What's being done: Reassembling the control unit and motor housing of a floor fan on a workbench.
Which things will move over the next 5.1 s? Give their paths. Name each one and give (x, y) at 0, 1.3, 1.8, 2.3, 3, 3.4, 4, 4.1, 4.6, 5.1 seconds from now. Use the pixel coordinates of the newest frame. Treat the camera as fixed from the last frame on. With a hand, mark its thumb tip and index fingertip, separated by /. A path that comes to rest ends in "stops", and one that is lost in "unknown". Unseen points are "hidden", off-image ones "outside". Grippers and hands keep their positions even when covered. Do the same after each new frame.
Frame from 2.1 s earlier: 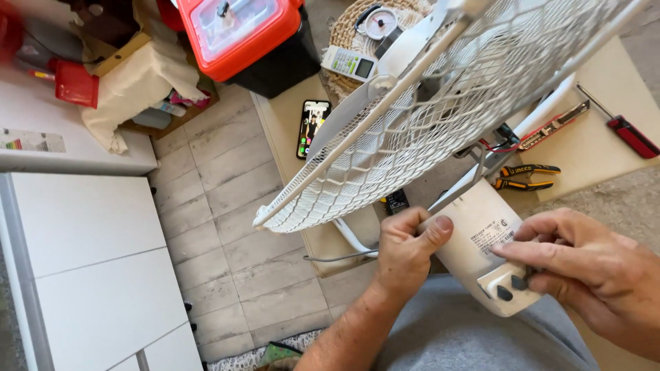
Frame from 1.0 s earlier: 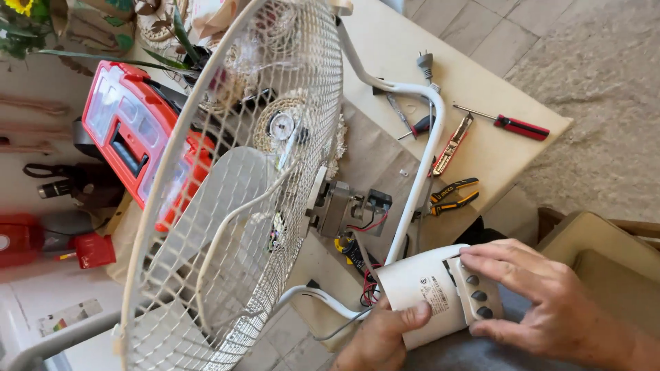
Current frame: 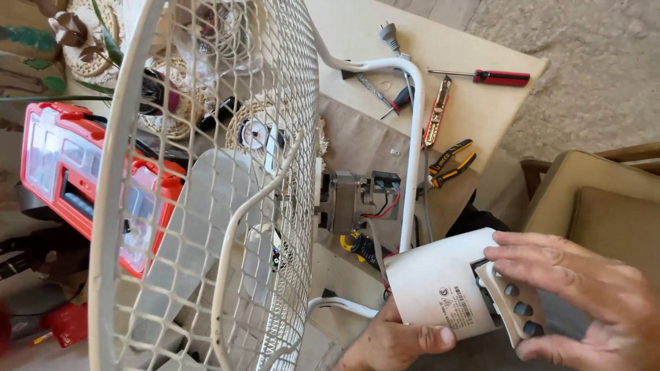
white fan motor housing: (443, 289) (445, 271) (452, 268) (454, 259) (458, 263) (455, 262) (464, 269) stops
four-button switch panel: (513, 301) (495, 293) (504, 289) (524, 295) (542, 267) (535, 266) (519, 261) (519, 261) (515, 259) (507, 255)
left hand: (454, 334)/(471, 265) (444, 316)/(441, 283) (454, 312)/(450, 270) (472, 313)/(467, 264) (483, 313)/(486, 275) (474, 311)/(474, 270) (480, 322)/(464, 266) (481, 322)/(466, 265) (483, 333)/(475, 278) (472, 322)/(464, 261)
right hand: (517, 354)/(504, 262) (490, 345)/(529, 246) (503, 340)/(530, 244) (510, 324)/(500, 254) (543, 279)/(548, 267) (537, 281)/(558, 256) (514, 268)/(541, 243) (517, 267)/(540, 242) (507, 273)/(536, 239) (519, 284)/(527, 231)

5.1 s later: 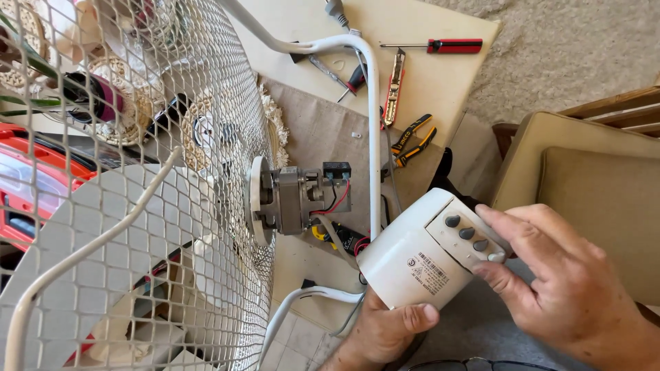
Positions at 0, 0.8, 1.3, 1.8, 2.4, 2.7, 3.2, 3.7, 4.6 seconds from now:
white fan motor housing: (425, 253) (420, 255) (422, 246) (409, 252) (409, 261) (412, 268) (405, 249) (407, 255) (399, 265)
four-button switch panel: (467, 236) (465, 239) (462, 234) (448, 263) (442, 272) (454, 280) (443, 265) (440, 273) (434, 275)
left hand: (435, 309)/(428, 245) (430, 311)/(421, 250) (429, 305)/(421, 240) (403, 312)/(408, 250) (394, 317)/(402, 253) (396, 309)/(398, 251) (421, 280)/(332, 227) (420, 278)/(336, 224) (412, 285)/(318, 236)
right hand: (480, 263)/(484, 210) (477, 275)/(487, 222) (472, 269)/(486, 216) (472, 267)/(469, 260) (464, 264)/(446, 205) (468, 267)/(436, 215) (456, 261)/(442, 212) (460, 275)/(439, 221) (450, 245)/(430, 223)

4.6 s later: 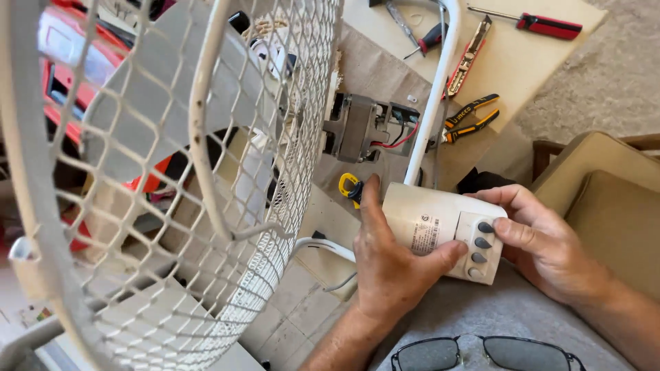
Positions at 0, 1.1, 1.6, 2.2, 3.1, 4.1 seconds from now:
white fan motor housing: (441, 229) (463, 205) (468, 197) (462, 191) stops
four-button switch panel: (477, 246) (498, 202) (499, 194) (493, 181) (492, 180) (498, 187)
left hand: (460, 246)/(370, 178) (484, 241)/(378, 173) (489, 231)/(379, 165) (482, 219)/(378, 159) (483, 217)/(378, 162) (498, 220)/(378, 170)
right hand: (499, 223)/(478, 201) (512, 163)/(482, 155) (510, 158)/(484, 149) (529, 199)/(467, 148) (527, 181)/(464, 150) (513, 170)/(473, 148)

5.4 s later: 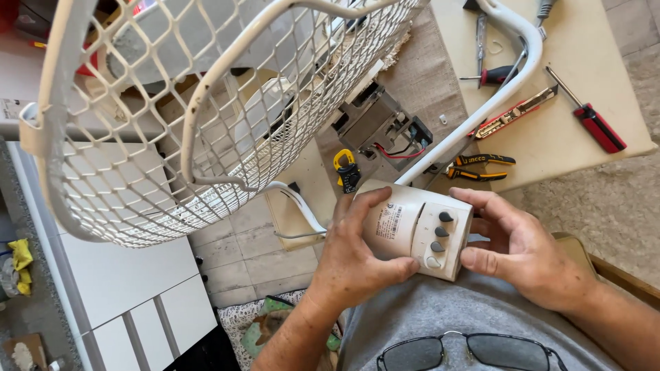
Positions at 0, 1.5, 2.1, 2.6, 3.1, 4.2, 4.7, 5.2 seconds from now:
white fan motor housing: (415, 227) (415, 233) (408, 230) (403, 229) (404, 245) (407, 244) (413, 251) (413, 247)
four-button switch panel: (438, 240) (439, 248) (426, 235) (395, 235) (402, 250) (414, 253) (420, 259) (420, 249)
left hand: (410, 267)/(390, 194) (415, 275)/(395, 195) (405, 265)/(384, 189) (402, 271)/(361, 187) (403, 286)/(367, 194) (412, 297)/(392, 207) (418, 297)/(399, 214) (413, 285)/(360, 192)
right hand: (465, 256)/(450, 194) (464, 257)/(451, 208) (450, 249)/(448, 202) (440, 247)/(446, 215) (439, 256)/(423, 203) (446, 262)/(433, 234) (444, 274)/(433, 237) (453, 257)/(432, 210)

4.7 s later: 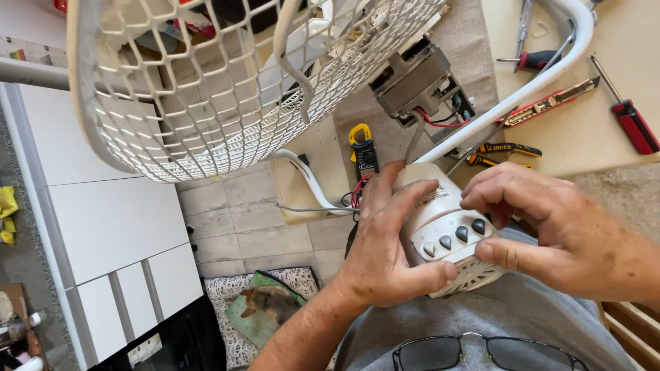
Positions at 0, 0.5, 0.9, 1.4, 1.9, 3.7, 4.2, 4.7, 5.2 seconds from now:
white fan motor housing: (445, 227) (443, 224) (440, 219) (386, 206) (336, 189) (375, 203) (373, 209) (387, 210) (374, 210)
four-button switch panel: (453, 236) (451, 227) (435, 220) (369, 199) (311, 168) (377, 209) (375, 208) (392, 204) (388, 219)
gray translucent screwdriver: (523, 25) (523, 25) (523, 25) (523, 25) (523, 25) hidden hidden (576, 143) (432, 198)
left hand: (450, 274)/(435, 186) (445, 262)/(391, 161) (429, 252)/(405, 162) (361, 226)/(364, 150) (289, 199)/(321, 130) (360, 233)/(361, 152) (365, 238)/(361, 156) (369, 235)/(386, 170) (353, 254)/(373, 178)
right hand: (477, 253)/(466, 215) (487, 237)/(464, 189) (533, 194)/(495, 181) (514, 162)/(516, 156) (432, 175)/(432, 166) (534, 20)/(546, 15) unknown

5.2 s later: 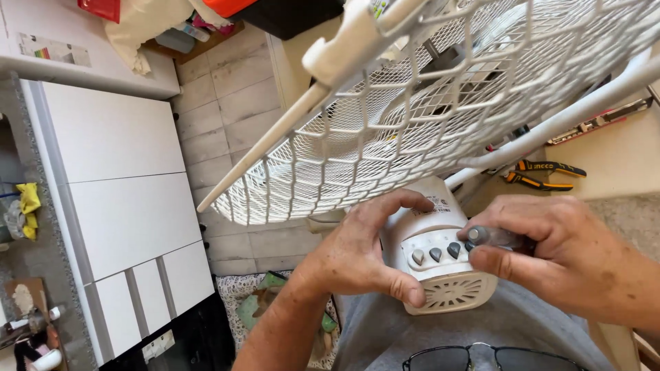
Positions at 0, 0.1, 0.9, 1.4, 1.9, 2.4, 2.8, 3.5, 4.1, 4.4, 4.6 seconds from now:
white fan motor housing: (436, 246) (433, 247) (427, 245) (433, 248) (437, 249) (435, 251) (435, 259) (428, 263) (431, 259) (426, 260) (426, 262)
four-button switch panel: (443, 253) (439, 251) (433, 264) (451, 264) (451, 261) (450, 243) (449, 256) (445, 283) (446, 276) (443, 280) (443, 281)
gray translucent screwdriver: (499, 238) (490, 236) (481, 262) (491, 259) (522, 243) (527, 221) (485, 228) (479, 263) (480, 255) (477, 258) (475, 259)
left hand: (421, 297)/(429, 209) (415, 297)/(425, 208) (406, 312)/(419, 189) (415, 314)/(424, 198) (409, 309)/(431, 198) (404, 310)/(429, 199) (407, 317)/(432, 208) (409, 336)/(429, 216) (407, 327)/(432, 211) stops
right hand: (473, 259)/(469, 242) (467, 256)/(469, 242) (469, 272)/(470, 256) (466, 298)/(477, 255) (468, 296)/(480, 264) (466, 279)/(468, 235) (464, 295)/(445, 230) (458, 302)/(445, 256) (457, 294)/(440, 248) (454, 296)/(433, 251) (453, 296)/(432, 252)

